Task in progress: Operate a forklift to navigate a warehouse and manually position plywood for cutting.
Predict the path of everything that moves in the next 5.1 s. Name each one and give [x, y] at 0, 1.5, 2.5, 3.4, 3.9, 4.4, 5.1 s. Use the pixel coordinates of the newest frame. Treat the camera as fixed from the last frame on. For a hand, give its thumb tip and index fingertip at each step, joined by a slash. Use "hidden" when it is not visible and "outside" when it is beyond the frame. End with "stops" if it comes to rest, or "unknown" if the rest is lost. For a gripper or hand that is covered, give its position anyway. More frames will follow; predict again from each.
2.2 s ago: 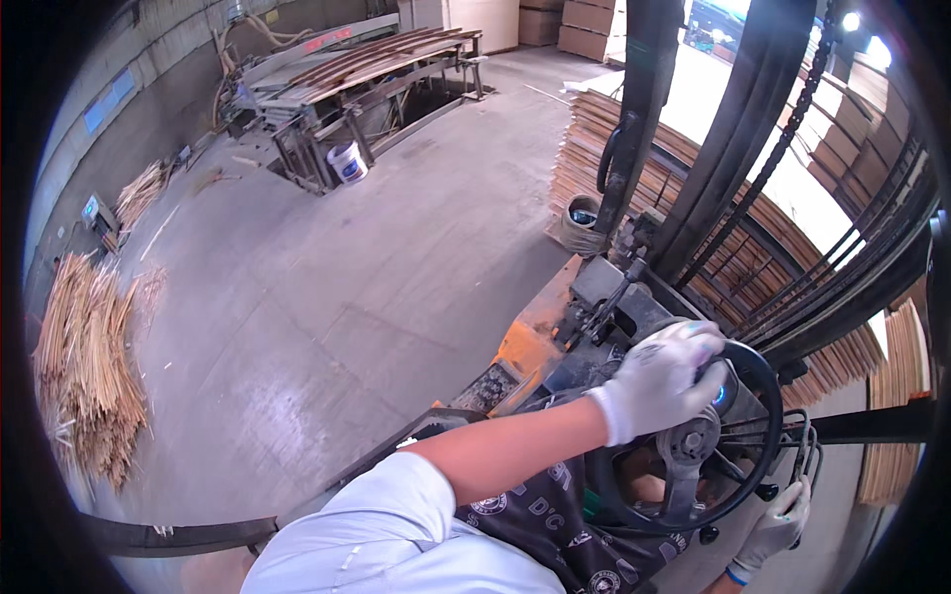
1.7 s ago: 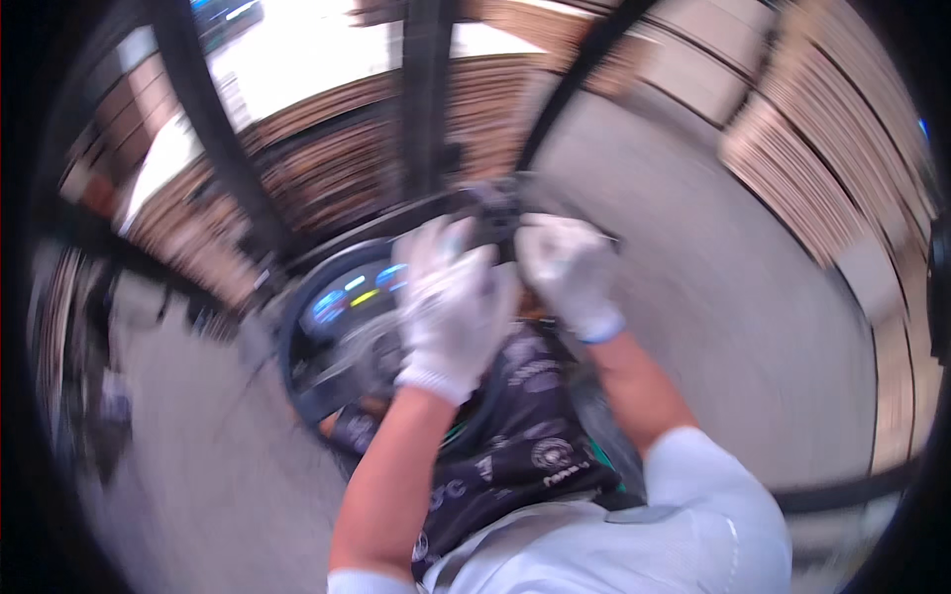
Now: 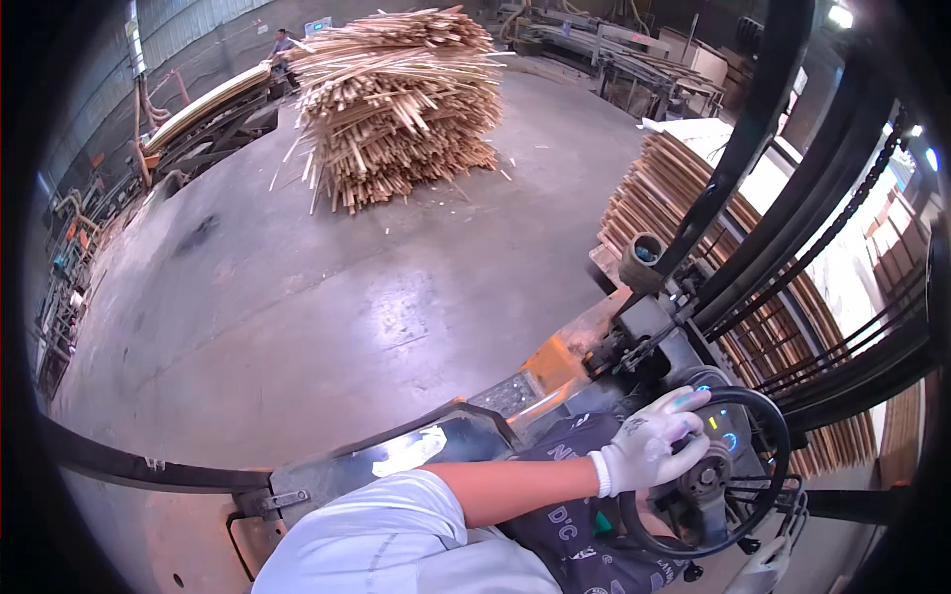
black steering wheel: [706, 475] hidden hidden outside outside outside outside

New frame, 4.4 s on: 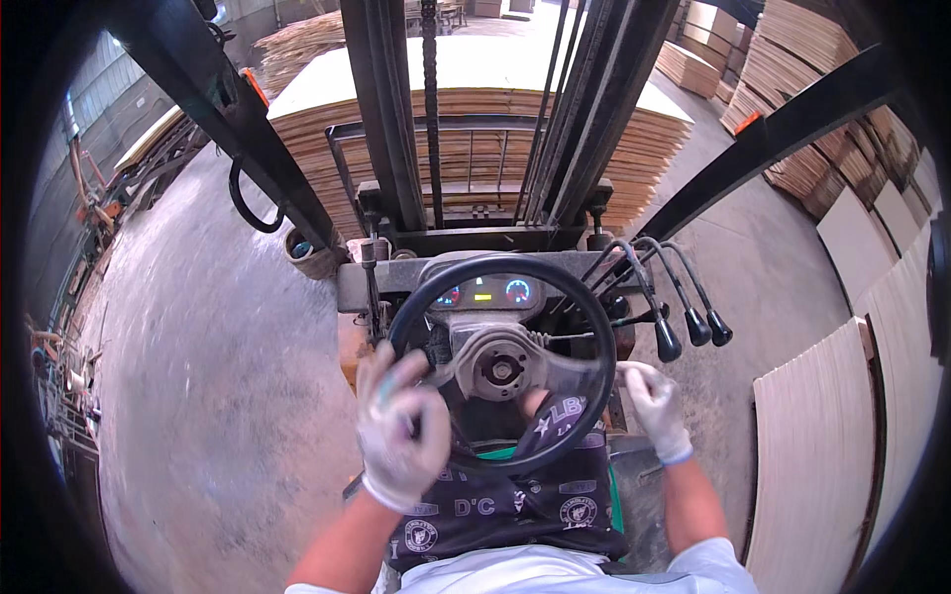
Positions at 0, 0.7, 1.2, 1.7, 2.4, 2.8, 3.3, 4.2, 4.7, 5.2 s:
black steering wheel: [502, 368] [497, 371] [477, 401] [477, 403] [512, 375] [509, 376] [554, 420] [518, 400] [522, 406] [495, 397]
black-handled hydraulic lever: [664, 334] [666, 333] [655, 354] [657, 354] [672, 336] [674, 341] [672, 346] [681, 350] [681, 315] [665, 311]
left hand: [442, 403]/[438, 405] [640, 370]/[630, 352] [621, 410]/[612, 393] [618, 417]/[608, 401] [621, 436]/[613, 420] [522, 474]/[522, 462] [502, 279]/[501, 274] [630, 437]/[628, 422] [627, 451]/[625, 429] [608, 456]/[603, 430]
right hand: [633, 368]/[626, 359] [657, 345]/[675, 313] [647, 358]/[663, 332] [651, 356]/[665, 330] [665, 338]/[679, 311] [664, 343]/[677, 315] [662, 343]/[676, 317] [668, 345]/[681, 323] [666, 305]/[671, 283] [661, 297]/[662, 279]

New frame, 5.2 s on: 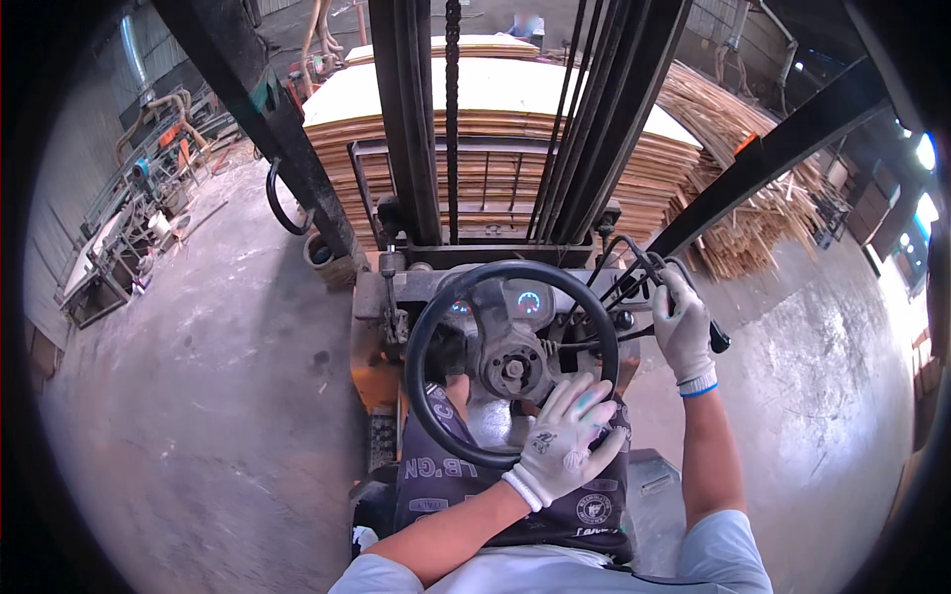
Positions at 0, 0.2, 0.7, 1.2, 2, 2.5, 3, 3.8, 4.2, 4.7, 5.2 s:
black steering wheel: [513, 367] [527, 368] [538, 318] [557, 283] [608, 314] [608, 314] [608, 314] [608, 314] hidden hidden hidden
black-handled hydraulic lever: [664, 290] [680, 291] [670, 248] [672, 230] [717, 297] [717, 297] [717, 297] hidden hidden hidden hidden
left hand: [618, 433]/[613, 406] [637, 410]/[632, 384] [613, 257]/[599, 242] [609, 254]/[598, 228] [446, 382]/[438, 369] [475, 392]/[466, 391] [437, 424]/[428, 424] [466, 529]/[478, 535] [485, 529]/[492, 532] [459, 517]/[465, 516] [418, 515]/[423, 512]
right hand: [662, 289]/[663, 273] [667, 287]/[668, 270] [658, 258]/[657, 243] [654, 243]/[654, 228] [611, 336]/[621, 318] [580, 381]/[581, 372] [557, 392]/[554, 384] [477, 154]/[480, 140] [495, 142]/[518, 137] [516, 133]/[538, 130] [400, 349]/[404, 343]

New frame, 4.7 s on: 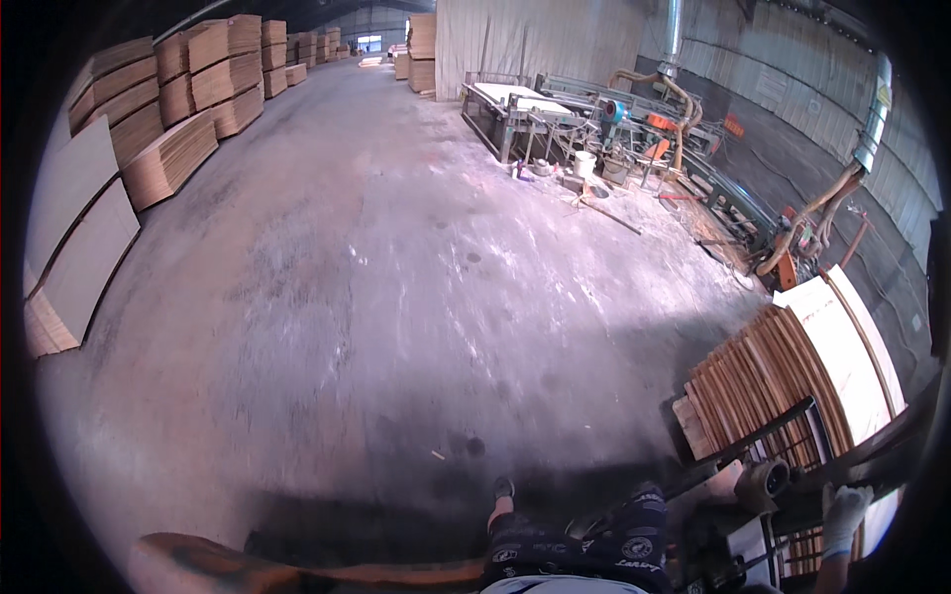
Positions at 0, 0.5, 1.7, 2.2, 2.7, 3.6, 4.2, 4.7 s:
plywood sheet: [865, 330] [865, 330] [865, 330] [865, 330] [865, 330] [843, 335] [828, 309] [826, 301]
left hand: [434, 552]/[435, 557] [426, 511]/[430, 515] [541, 346]/[529, 349] [627, 317]/[617, 320] [605, 332]/[594, 336] [748, 285]/[744, 289] [813, 274]/[812, 283] [807, 265]/[806, 270]
right hand: [834, 485]/[839, 499] [611, 474]/[616, 475] [645, 484]/[646, 484] [672, 473]/[672, 473] [735, 369]/[728, 377] [815, 360]/[815, 369] [750, 404]/[738, 414] [682, 404]/[661, 408]

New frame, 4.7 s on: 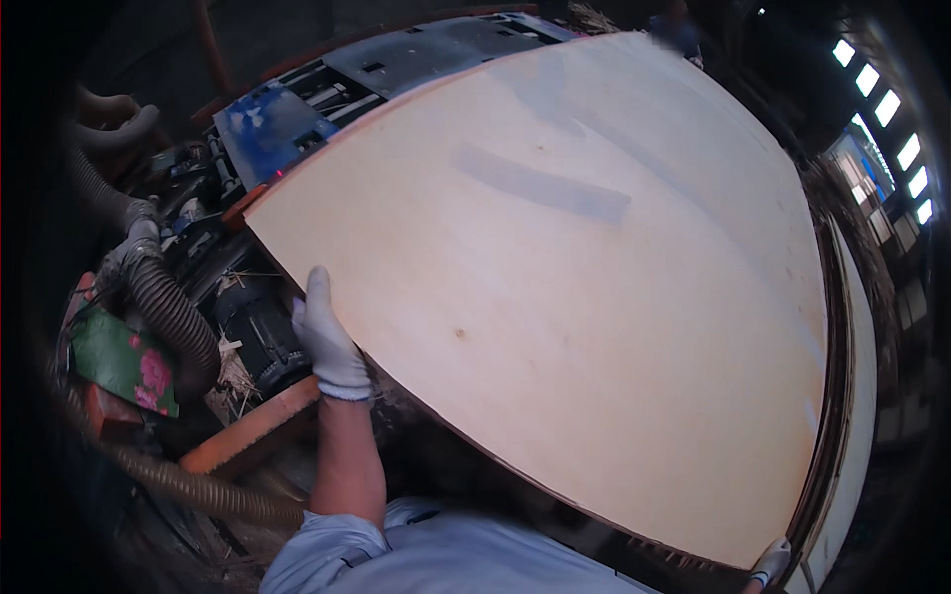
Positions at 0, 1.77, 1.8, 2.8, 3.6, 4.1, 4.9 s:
plywood sheet: [580, 260] [547, 184] [549, 187] [445, 142] [417, 110] stops
left hand: [321, 269]/[323, 258] [364, 261]/[389, 259] [367, 266]/[392, 265] [248, 220]/[263, 238] [305, 229]/[314, 245] [288, 221]/[304, 237] [298, 218]/[317, 231]
right hand: [785, 537]/[780, 544] [791, 563]/[781, 565] [778, 578]/[781, 569] [462, 393]/[450, 413] [348, 282]/[335, 305] [330, 273]/[318, 299] [337, 271]/[331, 290]

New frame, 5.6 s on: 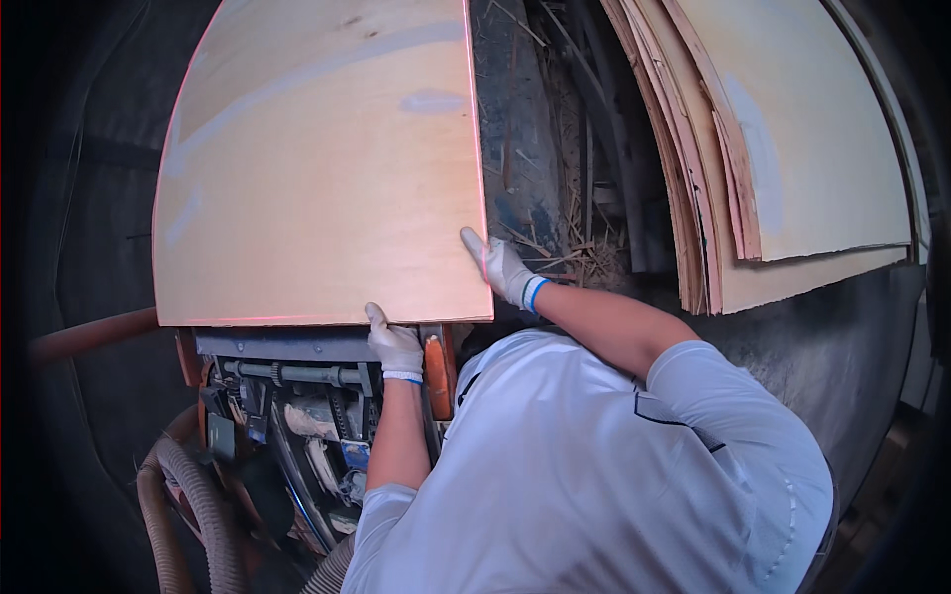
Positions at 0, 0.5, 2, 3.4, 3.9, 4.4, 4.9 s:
plywood sheet: [324, 119] [329, 113] outside stops
plywood sheet: [802, 111] [802, 111] [736, 56] outside outside outside [585, 16]
left hand: [364, 300]/[378, 288] [366, 297]/[384, 285] [545, 179]/[529, 141] [439, 50]/[461, 43] [474, 119]/[492, 112] [220, 211]/[237, 199] [247, 235]/[262, 223]
right hand: [458, 232]/[466, 246] [459, 254]/[461, 273] [589, 305]/[625, 231] [707, 163]/[741, 168] [772, 170]/[783, 189] [811, 197]/[822, 217] [826, 202]/[812, 220]

